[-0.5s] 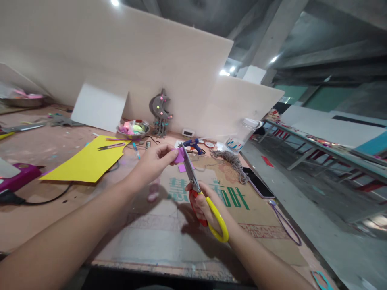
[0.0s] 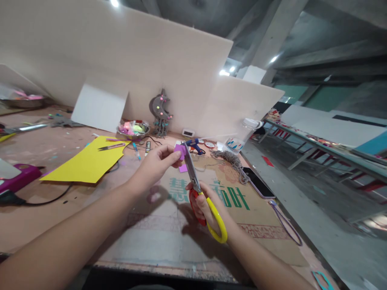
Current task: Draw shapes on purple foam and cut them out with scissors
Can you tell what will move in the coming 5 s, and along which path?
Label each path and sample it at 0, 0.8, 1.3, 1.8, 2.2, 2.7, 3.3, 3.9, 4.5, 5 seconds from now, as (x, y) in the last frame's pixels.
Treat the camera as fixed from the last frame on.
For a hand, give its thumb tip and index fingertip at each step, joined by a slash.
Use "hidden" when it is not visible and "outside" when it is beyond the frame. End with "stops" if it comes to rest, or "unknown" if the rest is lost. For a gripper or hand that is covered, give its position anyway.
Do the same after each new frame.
small purple foam piece: (180, 152) (184, 157) (184, 156) (182, 155) (182, 155) (183, 156) (183, 156) (182, 157) (187, 159) (188, 160)
left hand: (184, 152)/(180, 158) (190, 161)/(181, 165) (188, 158)/(180, 164) (186, 157)/(180, 162) (186, 156)/(179, 162) (185, 156)/(180, 163) (187, 156)/(180, 164) (186, 157)/(178, 162) (190, 162)/(183, 171) (196, 166)/(188, 176)

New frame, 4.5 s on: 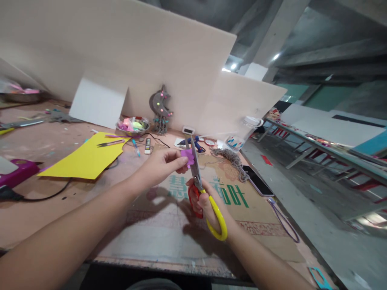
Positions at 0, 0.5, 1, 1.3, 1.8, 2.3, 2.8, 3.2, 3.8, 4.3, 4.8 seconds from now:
left hand: (191, 159)/(183, 169) (196, 163)/(189, 173) (193, 161)/(188, 170) (189, 157)/(186, 167) (188, 154)/(184, 164) (186, 153)/(181, 163) (185, 151)/(178, 162) (187, 151)/(179, 160) (191, 155)/(182, 162) stops

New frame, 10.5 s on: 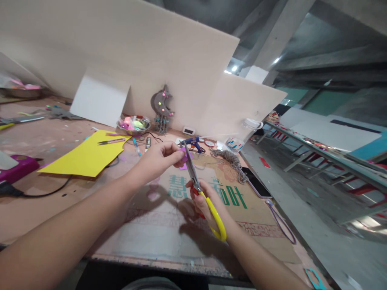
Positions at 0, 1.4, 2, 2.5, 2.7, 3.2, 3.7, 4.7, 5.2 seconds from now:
small purple foam piece: (183, 154) (190, 158) (190, 159) (188, 159) (187, 160) (185, 159) (182, 157) (186, 156) (186, 156)

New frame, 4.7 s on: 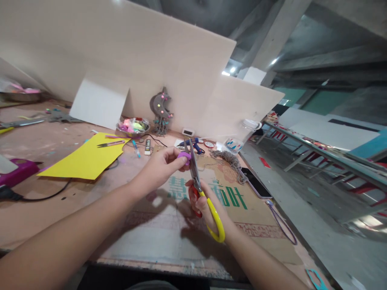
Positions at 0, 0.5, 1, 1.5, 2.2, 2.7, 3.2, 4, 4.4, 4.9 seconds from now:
left hand: (193, 157)/(184, 162) (193, 157)/(183, 163) (191, 158)/(183, 164) (190, 155)/(184, 161) (189, 155)/(183, 160) (189, 157)/(183, 162) (190, 156)/(182, 162) (190, 155)/(182, 161) (188, 153)/(181, 160) (187, 152)/(178, 161)

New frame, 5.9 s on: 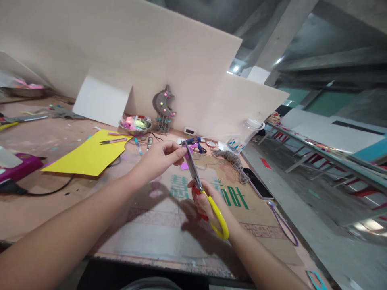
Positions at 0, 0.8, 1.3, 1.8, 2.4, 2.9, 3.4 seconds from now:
small purple foam piece: (188, 151) (190, 156) (190, 156) (190, 156) (188, 156) (187, 157) (189, 159)

